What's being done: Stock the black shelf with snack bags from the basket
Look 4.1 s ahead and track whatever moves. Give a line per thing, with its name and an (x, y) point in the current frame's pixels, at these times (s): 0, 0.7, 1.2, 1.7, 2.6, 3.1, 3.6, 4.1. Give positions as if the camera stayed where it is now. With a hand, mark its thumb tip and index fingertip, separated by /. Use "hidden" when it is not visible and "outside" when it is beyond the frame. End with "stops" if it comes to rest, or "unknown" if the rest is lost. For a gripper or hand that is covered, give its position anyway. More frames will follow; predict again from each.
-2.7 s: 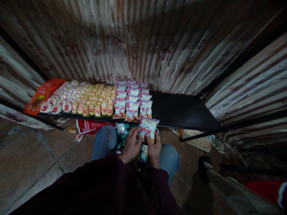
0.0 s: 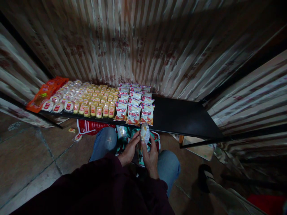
white snack bag with striped edges: (145, 133) (148, 132) (147, 134) (149, 132) (154, 127) (151, 119) stops
left hand: (139, 137)/(141, 132) (142, 140)/(142, 132) (141, 140)/(140, 131) (144, 139)/(142, 130) (149, 134)/(147, 125) (147, 129)/(145, 119) (147, 129)/(146, 118) (149, 128)/(146, 117)
right hand: (144, 142)/(148, 135) (148, 140)/(151, 135) (150, 140)/(152, 136) (153, 138)/(155, 133) (154, 131)/(160, 128) (152, 123)/(158, 119) (152, 122)/(157, 118) (151, 121)/(156, 118)

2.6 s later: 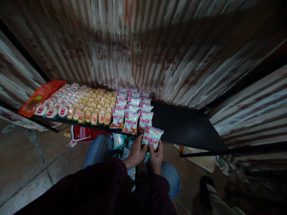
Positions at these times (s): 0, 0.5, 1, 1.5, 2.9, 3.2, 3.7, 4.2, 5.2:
white snack bag with striped edges: (152, 137) (149, 127) (149, 127) (149, 126) (148, 123) (148, 122) stops
left hand: (145, 145)/(144, 134) (144, 139)/(142, 127) (144, 139)/(144, 127) (147, 138)/(143, 125) (144, 134)/(144, 123) (145, 133)/(144, 123) (144, 135)/(143, 123) (146, 133)/(145, 121) (145, 132)/(144, 120)
right hand: (151, 143)/(158, 138) (150, 133)/(156, 128) (149, 131)/(155, 127) (148, 130)/(154, 126) (147, 128)/(152, 123) (148, 127)/(152, 122) (147, 127)/(151, 122) (148, 126)/(152, 121) (148, 124)/(153, 120)

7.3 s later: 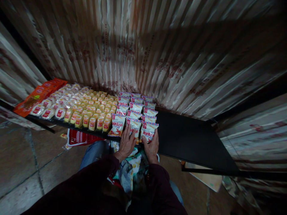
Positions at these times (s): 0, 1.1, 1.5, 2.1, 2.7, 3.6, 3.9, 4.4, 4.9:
left hand: (135, 139)/(136, 129) (135, 143)/(136, 132) (137, 143)/(136, 132) (135, 138)/(135, 128) (135, 140)/(138, 131) (131, 139)/(134, 131) (129, 139)/(132, 130) (123, 136)/(122, 127) (120, 134)/(121, 124)
right hand: (143, 137)/(156, 130) (144, 139)/(158, 132) (144, 139)/(156, 131) (144, 137)/(156, 131) (143, 141)/(157, 134) (136, 144)/(139, 135) (132, 141)/(133, 131) (129, 139)/(133, 130) (128, 139)/(131, 130)

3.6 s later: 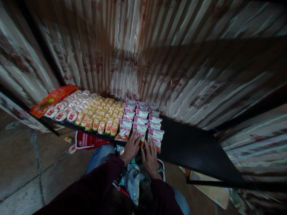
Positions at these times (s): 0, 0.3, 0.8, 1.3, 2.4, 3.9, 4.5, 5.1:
white and dark blue snack bag: hidden hidden hidden hidden hidden (142, 180) (148, 182) (142, 178)
left hand: (137, 144)/(141, 136) (135, 144)/(138, 135) (130, 141)/(130, 132) (127, 138)/(128, 129) (132, 147)/(136, 137) (123, 161)/(124, 158) (128, 163)/(127, 155) (126, 162)/(125, 154)
right hand: (143, 149)/(146, 140) (139, 146)/(140, 137) (136, 144)/(140, 135) (135, 144)/(139, 135) (135, 147)/(138, 137) (154, 180)/(155, 178) (160, 181)/(157, 182) (141, 176)/(148, 170)

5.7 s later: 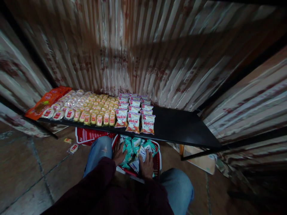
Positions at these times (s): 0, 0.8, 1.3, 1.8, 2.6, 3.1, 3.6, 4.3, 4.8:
white and dark blue snack bag: (141, 158) (146, 163) (145, 163) (144, 161) (146, 163) (147, 162) (149, 160) (147, 163) (146, 167)
left hand: (125, 150)/(123, 143) (129, 156)/(127, 147) (129, 156)/(127, 148) (129, 157)/(128, 148) (130, 156)/(129, 147) (130, 154)/(129, 146) (131, 155)/(129, 147) (129, 154)/(128, 148) (137, 149)/(130, 142)
right hand: (141, 155)/(147, 150) (147, 161)/(151, 154) (147, 160)/(151, 155) (148, 157)/(151, 156) (150, 157)/(152, 156) unknown

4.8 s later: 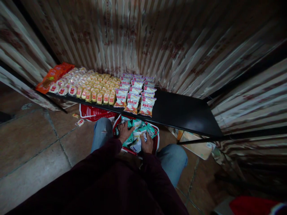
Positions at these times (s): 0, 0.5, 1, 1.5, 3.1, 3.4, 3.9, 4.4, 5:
white and dark blue snack bag: (139, 143) (139, 146) (140, 149) stops
teal snack bag: (130, 137) (136, 136) (137, 138) (139, 139) (135, 135) stops
left hand: (134, 128)/(128, 121) (135, 134)/(138, 132) (138, 142)/(140, 140) (136, 145)/(139, 140) (126, 128)/(125, 122) (129, 135)/(130, 131) unknown
right hand: (142, 136)/(146, 132) (146, 137)/(153, 133) (145, 131)/(149, 130) (148, 136)/(149, 135) (153, 139)/(153, 140) (153, 139)/(155, 139) (148, 136)/(149, 134) (148, 135)/(150, 139) (149, 135)/(150, 133)

